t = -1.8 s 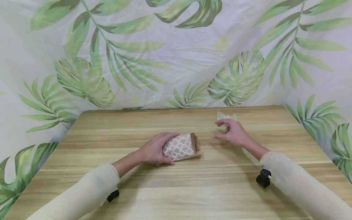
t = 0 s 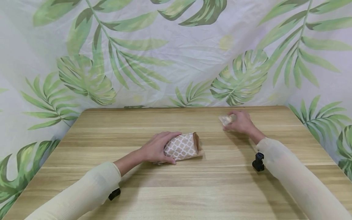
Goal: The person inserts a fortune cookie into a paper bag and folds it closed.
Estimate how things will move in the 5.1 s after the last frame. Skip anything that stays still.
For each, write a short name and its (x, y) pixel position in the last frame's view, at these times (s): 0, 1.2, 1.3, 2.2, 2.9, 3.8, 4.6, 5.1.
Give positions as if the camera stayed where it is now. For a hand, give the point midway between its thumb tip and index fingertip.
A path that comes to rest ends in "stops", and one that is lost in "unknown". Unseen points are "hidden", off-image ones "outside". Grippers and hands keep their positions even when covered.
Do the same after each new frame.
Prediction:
fortune cookie in clear wrapper: (228, 120) (233, 121) (233, 121) (227, 126) (219, 131) (212, 142) (210, 143) (208, 143)
left hand: (173, 147) (167, 145) (166, 145) (164, 146) (166, 146) stops
right hand: (219, 121) (226, 122) (225, 123) (219, 127) (211, 132) (205, 142) (203, 141) (202, 144)

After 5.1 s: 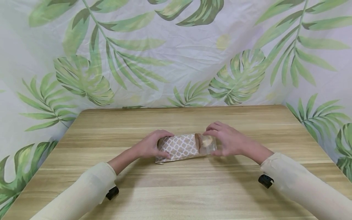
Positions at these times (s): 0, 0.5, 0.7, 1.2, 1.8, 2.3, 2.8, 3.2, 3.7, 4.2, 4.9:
fortune cookie in clear wrapper: (207, 143) (204, 144) (204, 142) (203, 142) (202, 142) (200, 143) (203, 144) (202, 142) (201, 142) (200, 142) (197, 140)
right hand: (201, 143) (197, 144) (197, 143) (196, 140) (195, 141) (194, 142) (197, 143) (197, 142) (196, 142) (195, 141) (192, 140)

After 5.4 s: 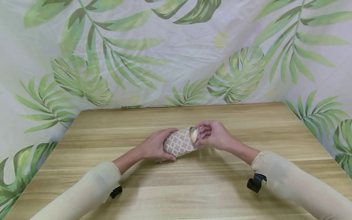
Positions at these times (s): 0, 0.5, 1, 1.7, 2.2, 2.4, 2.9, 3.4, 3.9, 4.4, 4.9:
left hand: (171, 143) (172, 142) (171, 143) (171, 144) (171, 143) (172, 143) (172, 144) (172, 144) (172, 143) (170, 143) (168, 136)

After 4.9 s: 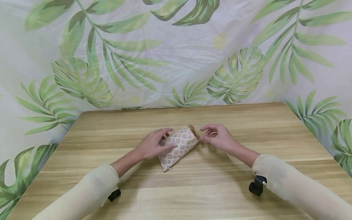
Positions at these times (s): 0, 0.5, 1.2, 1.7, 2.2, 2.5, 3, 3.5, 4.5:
patterned brown paper bag: (178, 147) (182, 148) (186, 147) (187, 145) (189, 137) (189, 134) stops
left hand: (168, 137) (170, 136) (172, 133) (174, 130) (176, 130) (177, 134) (179, 137) stops
right hand: (195, 135) (192, 133) (190, 130) (190, 129) (192, 125) (192, 126) (193, 131) (191, 133) (188, 136)

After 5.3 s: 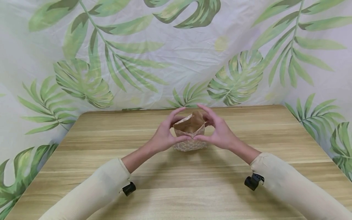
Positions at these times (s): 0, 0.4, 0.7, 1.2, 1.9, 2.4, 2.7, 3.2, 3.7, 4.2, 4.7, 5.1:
patterned brown paper bag: (190, 133) (190, 134) (190, 133) (190, 133) (191, 134) (192, 136) (192, 141) (193, 146) stops
left hand: (182, 123) (181, 121) (182, 125) (182, 124) (181, 124) (182, 126) (181, 127) (177, 126) (175, 126) stops
right hand: (189, 121) (189, 120) (188, 122) (188, 122) (189, 122) (191, 122) (192, 123) (194, 122) (197, 123) (198, 125) (200, 126) (200, 127)

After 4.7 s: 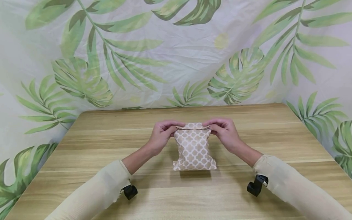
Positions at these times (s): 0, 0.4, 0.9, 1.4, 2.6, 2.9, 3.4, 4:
left hand: (174, 126) (174, 126) (176, 125) (183, 129) (186, 129) (190, 128) (193, 127) (191, 128)

